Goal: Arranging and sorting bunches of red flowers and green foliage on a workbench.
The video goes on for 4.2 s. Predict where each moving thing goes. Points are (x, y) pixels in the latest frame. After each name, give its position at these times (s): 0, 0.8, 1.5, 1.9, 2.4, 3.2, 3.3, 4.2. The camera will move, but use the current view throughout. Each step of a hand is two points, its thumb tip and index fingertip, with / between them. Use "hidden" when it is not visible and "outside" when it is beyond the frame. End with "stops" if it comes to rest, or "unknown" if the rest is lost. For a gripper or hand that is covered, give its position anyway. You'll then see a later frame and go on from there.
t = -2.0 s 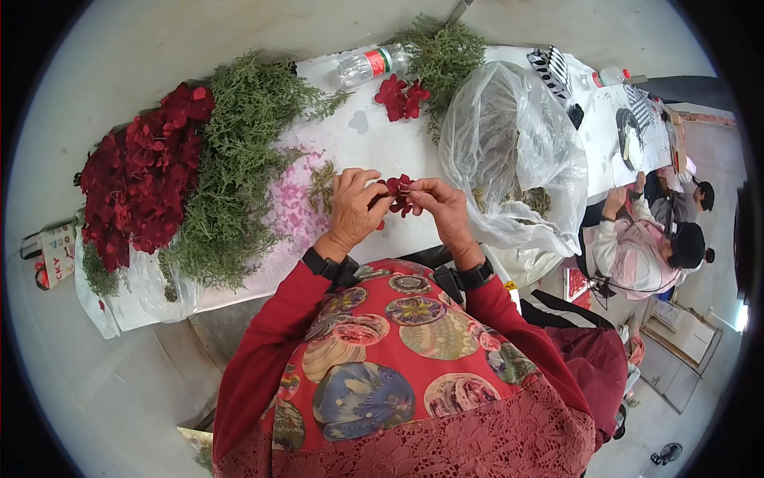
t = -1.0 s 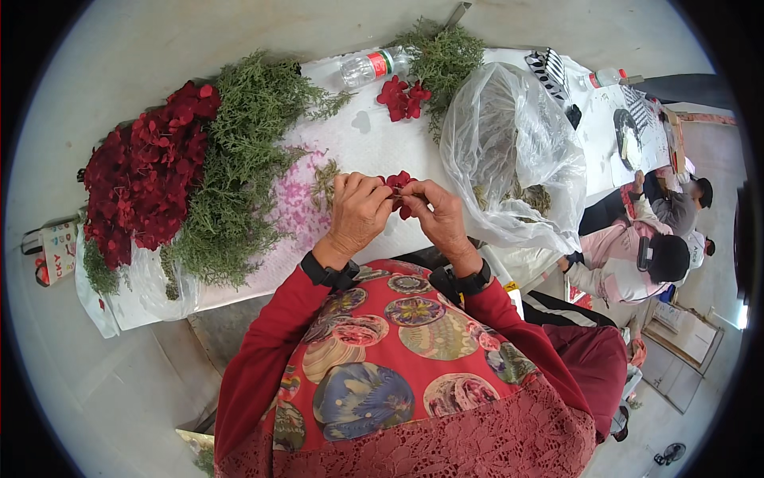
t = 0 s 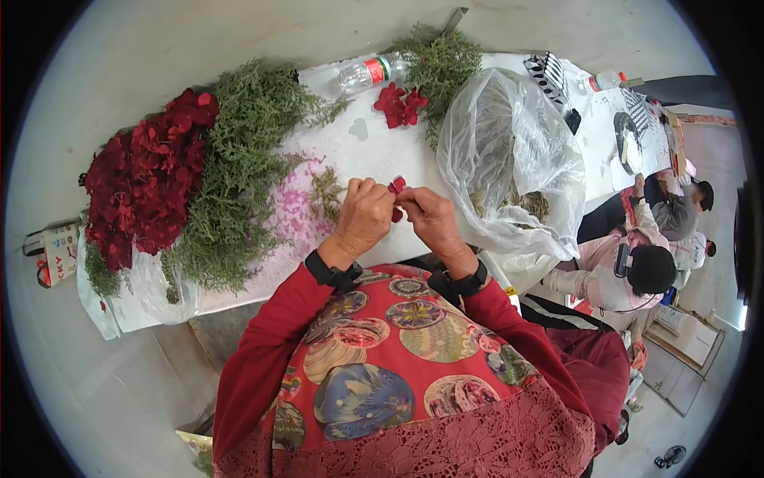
red flower bunch on green stem: (396, 198) (434, 171) (304, 207) (277, 237) (270, 251) (275, 259) (275, 258) (307, 264)
red flower sprig: (400, 105) (387, 116) hidden hidden hidden hidden hidden hidden
left hand: (387, 200)/(386, 204) (376, 124)/(371, 122) (304, 226)/(303, 221) (286, 254)/(285, 250) (279, 269)/(280, 265) (285, 281)/(285, 279) (286, 281)/(285, 281) (314, 285)/(316, 279)
right hand: (406, 202)/(404, 196) (462, 188)/(459, 182) (332, 217)/(328, 211) (302, 251)/(297, 245) (298, 265)/(293, 259) (301, 273)/(297, 268) (301, 273)/(297, 269) (336, 277)/(334, 272)

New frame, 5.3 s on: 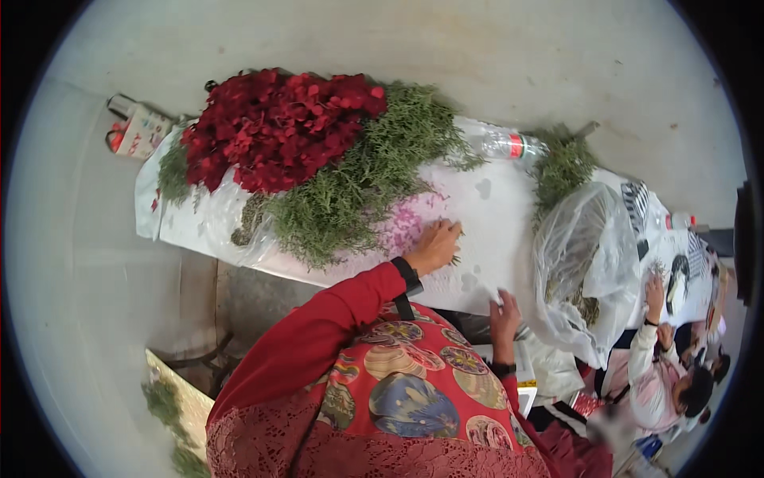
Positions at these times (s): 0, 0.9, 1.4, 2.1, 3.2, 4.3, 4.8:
large heap of red flowers: hidden (251, 116) (260, 113) (270, 87) (494, 159) stops
red flower bunch on green stem: hidden hidden hidden hidden hidden (464, 249) (472, 263)
left hand: (452, 243)/(450, 227) (204, 122)/(196, 128) (235, 106)/(238, 111) (246, 83)/(248, 81) (425, 201)/(424, 177) (451, 252)/(453, 241) (464, 256)/(470, 256)
right hand: (491, 304)/(500, 293) (321, 162)/(328, 112) (269, 111)/(288, 85) (276, 103)/(267, 81) (533, 240)/(542, 229) (465, 260)/(470, 251) (480, 268)/(484, 255)

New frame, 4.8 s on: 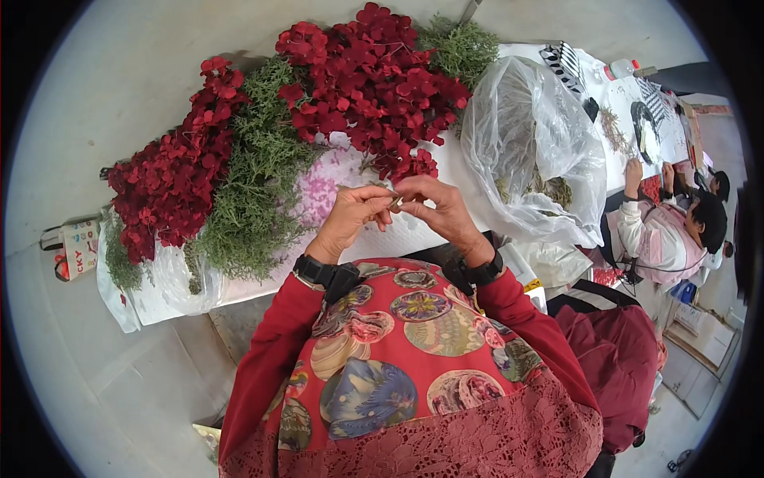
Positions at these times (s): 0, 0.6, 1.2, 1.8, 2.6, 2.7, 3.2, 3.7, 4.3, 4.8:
red flower bunch on green stem: (396, 203) (426, 215) (447, 194) (424, 195) (417, 195) (417, 196) (437, 190) (447, 179) (407, 173) (392, 164)
red flower sprig: hidden hidden hidden hidden hidden hidden hidden (405, 185) (406, 221) (395, 233)
left hand: (385, 199)/(393, 195) (426, 209)/(427, 207) (415, 182)/(416, 175) (419, 193)/(420, 186) (413, 200)/(415, 194) (414, 203)/(416, 196) (379, 169)/(375, 162) (392, 193)/(392, 184) (401, 212)/(396, 206) (396, 238)/(399, 233)
right hand: (406, 205)/(403, 190) (434, 217)/(431, 213) (454, 197)/(453, 195) (444, 196)/(446, 189) (434, 202)/(434, 195) (433, 201)/(433, 195) (469, 202)/(467, 200) (477, 191)/(475, 185) (443, 189)/(441, 179) (431, 184)/(430, 175)

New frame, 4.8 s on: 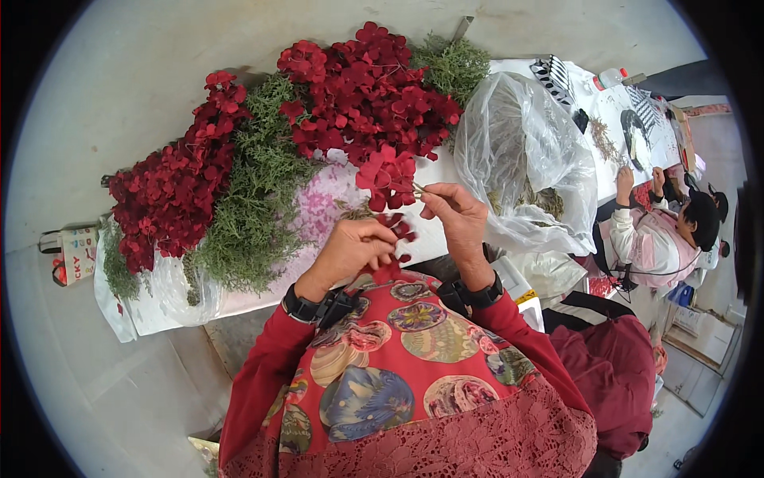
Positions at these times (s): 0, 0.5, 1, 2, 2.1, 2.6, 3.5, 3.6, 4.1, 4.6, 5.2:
red flower bunch on green stem: (388, 178) (370, 186) (363, 185) (361, 189) (364, 191) (373, 237) hidden hidden hidden hidden hidden
red flower bunch on green stem: hidden hidden hidden hidden hidden hidden hidden hidden (372, 185) (382, 189) (404, 185)
left hand: (392, 249)/(395, 245) (377, 211)/(374, 199) (373, 210)/(367, 197) (376, 209)/(374, 202) (372, 214)/(372, 206) (390, 259)/(394, 253) (331, 217)/(328, 213) (332, 212)/(329, 208) (367, 197)/(361, 184) (385, 195)/(382, 181) (402, 189)/(397, 174)
right hand: (425, 197)/(425, 189) (402, 203)/(401, 197) (395, 203)/(394, 199) (390, 204)/(390, 199) (390, 208)/(390, 203) (398, 255)/(397, 252) (391, 207)/(389, 198) (369, 184)/(366, 176) (385, 181)/(382, 176) (394, 192)/(387, 180) (414, 186)/(411, 179)

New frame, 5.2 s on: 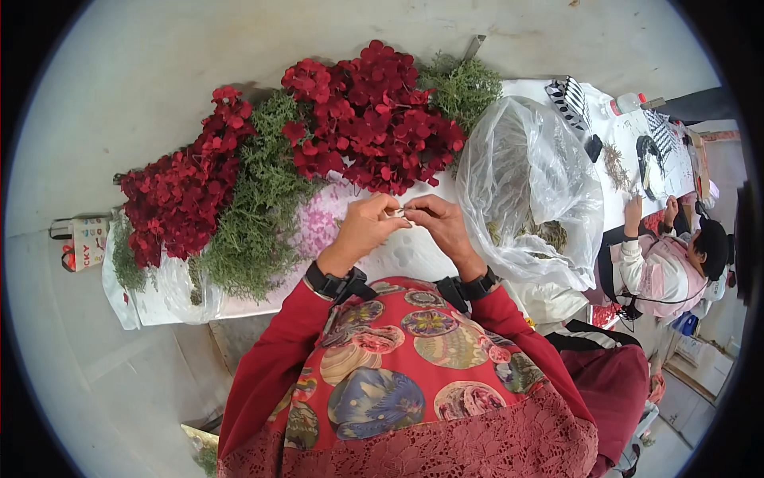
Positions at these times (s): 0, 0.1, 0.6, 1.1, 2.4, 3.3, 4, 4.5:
red flower bunch on green stem: (400, 213) (412, 207) (425, 211) (374, 181) (315, 240) (324, 242) (358, 246) (368, 229)
left hand: (398, 216)/(394, 201) (390, 187)/(380, 171) (394, 122)/(388, 114) (373, 198)/(367, 188) (318, 257)/(315, 248) (334, 257)/(329, 252) (349, 227)/(345, 218) (295, 149)/(293, 159)
right hand: (410, 214)/(408, 206) (419, 212)/(416, 205) (432, 213)/(428, 207) (405, 198)/(399, 186) (337, 260)/(334, 249) (351, 258)/(348, 249) (379, 236)/(373, 226) (400, 220)/(398, 213)

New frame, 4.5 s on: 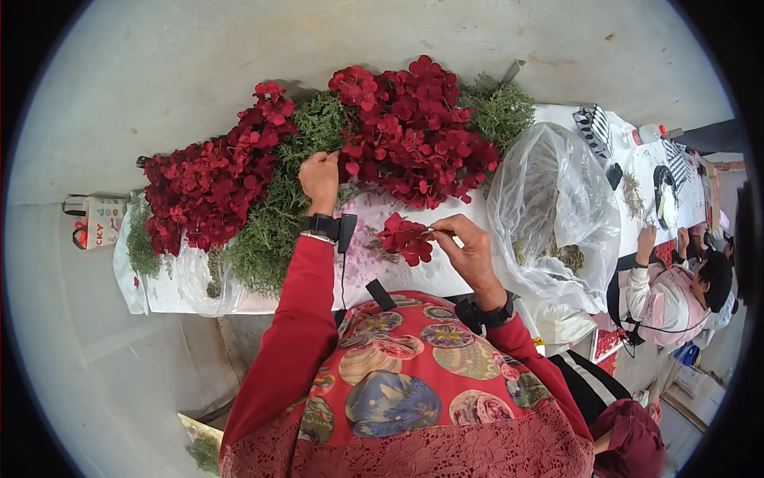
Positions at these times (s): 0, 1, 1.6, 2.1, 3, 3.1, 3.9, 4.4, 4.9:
red flower bunch on green stem: (406, 239) (357, 238) (336, 257) (339, 277) (373, 292) (376, 294) (475, 386) hidden hidden
red flower sprig: hidden hidden hidden hidden hidden hidden (380, 129) (406, 130) (347, 230)
left hand: (333, 153)/(329, 162) (355, 251)/(354, 242) (335, 268)/(335, 263) (338, 284)/(339, 281) (369, 300)/(373, 298) (373, 301)/(377, 298) (399, 160)/(393, 141) (395, 129)/(391, 122) (339, 229)/(336, 220)
right hand: (437, 233)/(436, 227) (376, 255)/(375, 249) (356, 278)/(353, 273) (354, 293)/(348, 289) (389, 309)/(388, 305) (391, 310)/(390, 306) (484, 385)/(488, 380) (397, 243)/(395, 231) (404, 236)/(402, 231)

